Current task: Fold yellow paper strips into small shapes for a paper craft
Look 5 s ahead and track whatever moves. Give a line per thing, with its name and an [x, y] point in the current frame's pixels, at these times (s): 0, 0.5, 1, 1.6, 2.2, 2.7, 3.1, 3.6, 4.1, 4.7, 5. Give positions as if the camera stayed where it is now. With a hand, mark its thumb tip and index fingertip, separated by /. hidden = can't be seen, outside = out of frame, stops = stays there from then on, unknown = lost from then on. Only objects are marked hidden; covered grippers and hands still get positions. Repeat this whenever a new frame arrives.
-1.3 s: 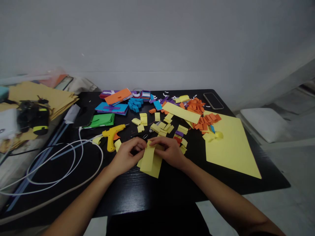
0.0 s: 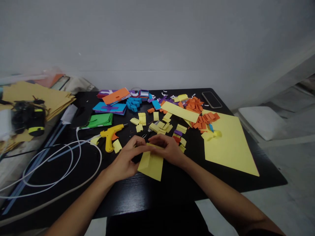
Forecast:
yellow paper strip: [151, 163] [149, 164] [149, 159] [151, 157] [151, 155] [152, 157] [154, 160] [154, 158] stops
left hand: [149, 159]/[155, 150] [147, 158]/[151, 148] [147, 152]/[151, 144] [144, 152]/[150, 143] [142, 149]/[144, 148] [143, 150]/[146, 146] [145, 155]/[151, 146] [145, 154]/[150, 144] [144, 154]/[148, 144] stops
right hand: [149, 150]/[148, 142] [148, 149]/[145, 145] [150, 144]/[147, 141] [150, 143]/[149, 140] [152, 142]/[150, 139] [150, 144]/[150, 140] stops

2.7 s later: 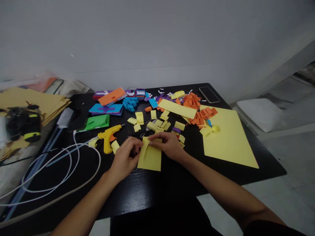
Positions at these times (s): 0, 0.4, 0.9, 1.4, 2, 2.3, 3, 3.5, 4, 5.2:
yellow paper strip: [150, 156] [153, 159] [152, 157] [151, 157] [150, 155] [150, 156] [152, 162] [150, 161] [153, 168] [145, 159]
left hand: [141, 149]/[143, 145] [143, 154]/[148, 145] [143, 153]/[147, 143] [142, 153]/[146, 143] [142, 153]/[143, 143] [143, 154]/[145, 144] [146, 158]/[147, 148] [145, 158]/[147, 148] [147, 161]/[151, 152] [144, 143]/[144, 147]
right hand: [148, 143]/[147, 139] [147, 144]/[148, 141] [148, 145]/[148, 141] [147, 144]/[149, 142] [149, 143]/[148, 141] [148, 145]/[149, 143] [147, 155]/[148, 148] [148, 150]/[148, 146] [146, 159]/[146, 149] [147, 147]/[148, 143]

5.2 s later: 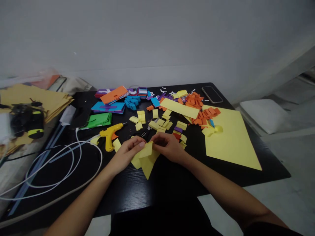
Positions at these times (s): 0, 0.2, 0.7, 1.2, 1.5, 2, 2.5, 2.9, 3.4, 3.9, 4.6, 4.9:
left hand: [145, 142]/[146, 146] [146, 145]/[147, 146] [151, 151]/[146, 151] [148, 146]/[145, 147] [146, 146]/[143, 148] [144, 143]/[140, 146] stops
right hand: [149, 147]/[150, 143] [150, 146]/[148, 141] [151, 147]/[150, 144] [151, 143]/[148, 140] [150, 144]/[149, 141] [148, 147]/[146, 136] [148, 144]/[147, 141] [149, 143]/[147, 141] [148, 144]/[148, 140] [148, 145]/[147, 141] [148, 146]/[147, 143] [148, 146]/[148, 145]

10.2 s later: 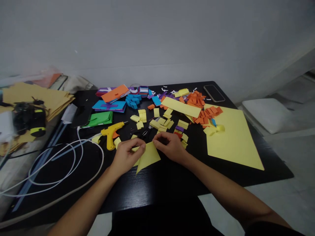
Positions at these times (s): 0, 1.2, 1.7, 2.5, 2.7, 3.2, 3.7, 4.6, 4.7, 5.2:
yellow paper strip: [148, 156] [155, 151] [153, 150] [149, 134] [148, 138] [148, 150] [153, 155] [156, 164] stops
left hand: [144, 144]/[145, 147] [145, 151]/[145, 147] [140, 149]/[143, 151] [134, 144]/[142, 135] [135, 141]/[142, 141] [144, 145]/[143, 140] [144, 146]/[147, 145] [147, 150]/[151, 150] stops
right hand: [154, 141]/[153, 143] [153, 139]/[152, 136] [153, 140]/[151, 139] [156, 140]/[153, 131] [157, 137]/[153, 135] [153, 149]/[150, 147] [152, 139]/[149, 137] [151, 145]/[148, 145] [151, 145]/[148, 146] [152, 141]/[147, 148]

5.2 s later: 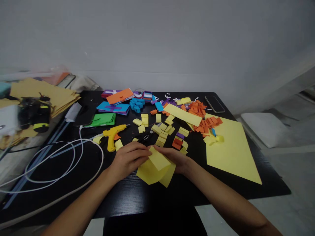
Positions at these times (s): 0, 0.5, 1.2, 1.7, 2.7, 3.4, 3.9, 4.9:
yellow paper strip: [157, 167] [155, 166] [152, 168] [151, 164] [144, 176] [149, 172] [147, 174] [146, 172]
left hand: [147, 155]/[153, 154] [148, 155]/[152, 153] [146, 152]/[149, 153] [147, 153]/[146, 150] [145, 160]/[148, 158] [149, 159]/[147, 158] [148, 161]/[145, 159] [146, 162]/[144, 158]
right hand: [152, 146]/[147, 152] [152, 147]/[147, 151] [152, 150]/[148, 153] [150, 147]/[148, 147] [153, 169]/[140, 166] [151, 164]/[147, 159] [150, 167]/[146, 160] [149, 167]/[148, 161]

